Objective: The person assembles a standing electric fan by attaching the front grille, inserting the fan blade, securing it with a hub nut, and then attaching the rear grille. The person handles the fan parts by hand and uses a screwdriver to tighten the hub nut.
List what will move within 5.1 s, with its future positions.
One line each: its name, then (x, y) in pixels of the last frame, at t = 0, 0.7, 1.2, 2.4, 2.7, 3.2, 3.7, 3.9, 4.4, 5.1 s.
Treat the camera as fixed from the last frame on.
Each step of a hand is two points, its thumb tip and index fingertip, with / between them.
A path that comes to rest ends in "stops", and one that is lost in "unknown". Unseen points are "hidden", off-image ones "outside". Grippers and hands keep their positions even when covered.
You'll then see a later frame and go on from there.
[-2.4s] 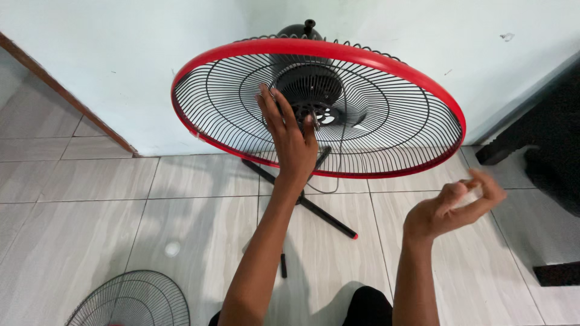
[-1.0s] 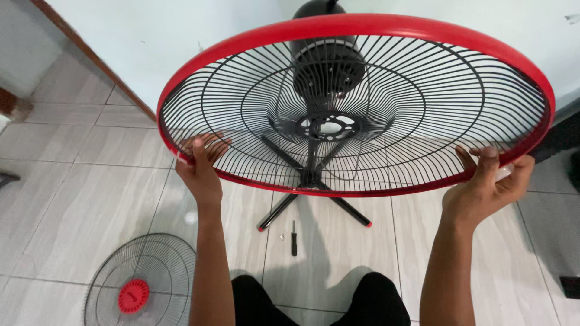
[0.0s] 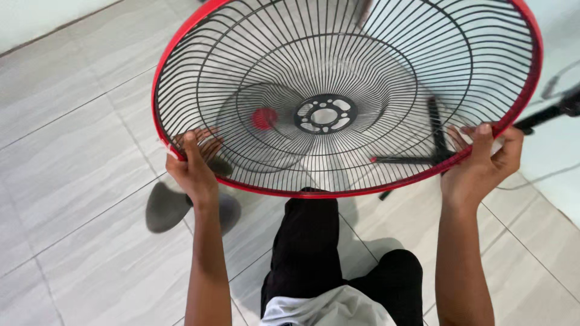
black wire rear fan grille: (325, 112) (85, 178) (31, 260) (123, 287) (122, 287) (118, 278) (121, 276) (120, 275) (108, 281) (108, 281)
red plastic rim ring: (344, 77) (95, 153) (64, 262) (133, 287) (125, 288) (114, 276) (119, 277) (119, 277) (108, 279) (108, 279)
white plastic lock nut: hidden (216, 131) (151, 172) (133, 208) (133, 218) (130, 217) (137, 219) (137, 218) (145, 219) (135, 218)
left hand: (186, 132)/(196, 130) outside outside outside outside outside outside outside (73, 307)/outside (85, 299)/(59, 309)
right hand: (487, 124)/(489, 131) (188, 125)/(192, 114) (135, 159)/(139, 170) (133, 213)/(125, 211) (137, 223)/(125, 220) (133, 220)/(123, 216) (138, 220)/(133, 217) (136, 219)/(135, 217) (147, 224)/(143, 211) (139, 223)/(133, 218)

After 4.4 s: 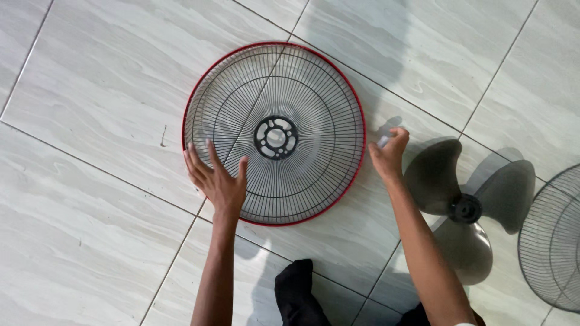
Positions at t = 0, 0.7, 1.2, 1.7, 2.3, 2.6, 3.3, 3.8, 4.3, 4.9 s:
black wire rear fan grille: (275, 138) (275, 138) (275, 138) (275, 138) (275, 138) (275, 138) (287, 132) (287, 142) (289, 144) (288, 132)
red plastic rim ring: (274, 133) (274, 133) (274, 133) (274, 133) (274, 133) (274, 133) (286, 121) (284, 129) (283, 132) (286, 127)
white plastic lock nut: (384, 142) (387, 136) hidden hidden hidden hidden (422, 140) stops
left hand: (247, 157)/(208, 140) (260, 158)/(233, 137) (312, 155)/(286, 127) (356, 157)/(347, 122) (358, 157)/(350, 123) (356, 156)/(345, 122) (190, 140)/(190, 134) (182, 148)/(191, 148) (176, 152)/(184, 154) (181, 140)/(193, 141)
right hand: (373, 142)/(394, 128) (375, 137)/(381, 126) (371, 131)/(373, 130) (377, 128)/(378, 130) (377, 133)/(377, 132) (379, 123)/(382, 130) (378, 111)/(384, 112) (388, 109)/(381, 115) (392, 107)/(383, 115) (393, 145)/(389, 146)

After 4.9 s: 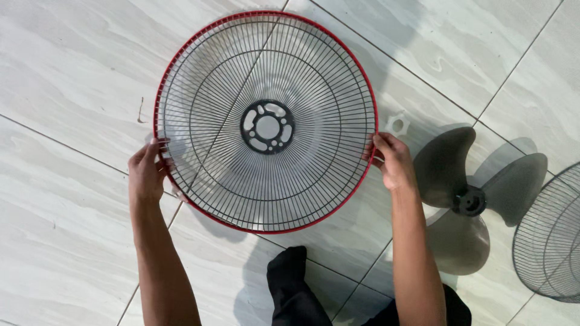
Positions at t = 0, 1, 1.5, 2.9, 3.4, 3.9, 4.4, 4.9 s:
black wire rear fan grille: (267, 127) (292, 108) (300, 112) (305, 100) (305, 101) (318, 91) (344, 69) (353, 67)
red plastic rim ring: (266, 122) (292, 110) (299, 111) (296, 90) (296, 79) (310, 76) (321, 57) (335, 52)
left hand: (151, 142)/(164, 142) (182, 149)/(190, 149) (185, 148)/(196, 145) (189, 138)/(201, 133) (186, 138)/(200, 133) (216, 155)/(214, 146) (236, 153)/(240, 145) (239, 144)/(243, 140)
right hand: (375, 137)/(371, 138) (405, 127)/(398, 127) (412, 135)/(400, 133) (281, 127)/(295, 112) (277, 108)/(289, 117) (293, 98)/(302, 107) (324, 73)/(333, 83) (330, 70)/(339, 81)

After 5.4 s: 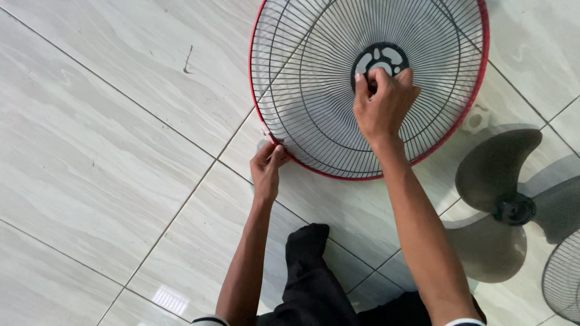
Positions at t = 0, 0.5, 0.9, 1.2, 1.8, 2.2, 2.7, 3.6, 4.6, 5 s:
black wire rear fan grille: (380, 71) (379, 71) (386, 75) (380, 79) (380, 71) (377, 65) (376, 73) (351, 102) stops
red plastic rim ring: (369, 56) (360, 66) (368, 77) (369, 79) (379, 63) (371, 60) (370, 65) (364, 68) (385, 76) (357, 88)
left hand: (278, 145)/(285, 139) (271, 147)/(276, 146) (270, 145)/(275, 146) (266, 143)/(272, 140) (276, 133)/(275, 132) (279, 137)/(276, 136) (281, 141)/(277, 151) (276, 145)/(271, 151) (284, 134)/(278, 143) (259, 146)/(257, 141)
right hand: (355, 75)/(365, 88) (354, 71)/(368, 79) (344, 84)/(362, 56) (342, 80)/(366, 42) (338, 78)/(364, 38) (337, 71)/(357, 37) (342, 82)/(355, 50) (286, 134)/(293, 97) (309, 136)/(298, 113) (419, 166)/(424, 158)

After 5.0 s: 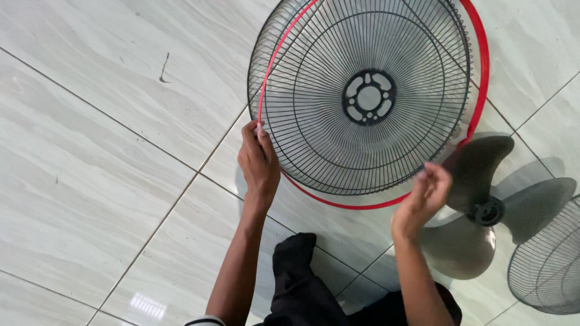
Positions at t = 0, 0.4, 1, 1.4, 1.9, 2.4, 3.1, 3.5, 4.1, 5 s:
red plastic rim ring: (372, 81) (373, 78) (344, 74) (301, 92) (298, 113) (295, 127) (323, 153) (321, 127) (320, 112) (292, 126)
left hand: (259, 128)/(257, 122) (254, 140)/(256, 134) (243, 177)/(242, 168) (237, 185)/(236, 179) (238, 195)/(235, 190) (237, 205)/(232, 203) (245, 181)/(243, 173) (255, 148)/(250, 144) (268, 123)/(263, 119) (258, 157)/(250, 148)
right hand: (421, 174)/(427, 166) (397, 198)/(404, 187) (389, 182)/(404, 163) (375, 176)/(379, 156) (374, 173)/(373, 162) (371, 174)/(375, 156) (362, 159)/(367, 154) (379, 173)/(386, 158) (389, 165)/(400, 158) (435, 185)/(431, 175)

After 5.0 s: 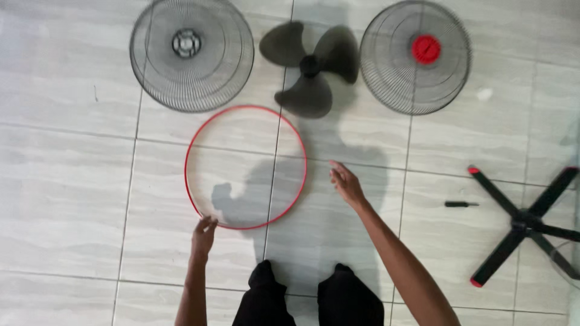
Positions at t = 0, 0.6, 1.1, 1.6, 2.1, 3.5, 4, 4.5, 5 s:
black wire rear fan grille: (188, 45) (188, 45) (188, 45) (188, 45) (188, 45) (188, 45) (265, 112) (270, 113) (295, 128)
left hand: (215, 220)/(210, 216) (201, 294)/(209, 268) (260, 292)/(268, 272) (380, 252)/(372, 234) (380, 247)/(372, 232) (227, 145)/(209, 155) (221, 146)/(213, 150) (210, 154)/(211, 151) (225, 173)/(224, 171)
right hand: (331, 171)/(331, 163) (466, 317)/(441, 268) (515, 311)/(479, 276) outside/(568, 240) (566, 178)/(522, 168) (299, 90)/(316, 71) (297, 81)/(314, 60) (317, 60)/(320, 52) (348, 71)/(351, 61)

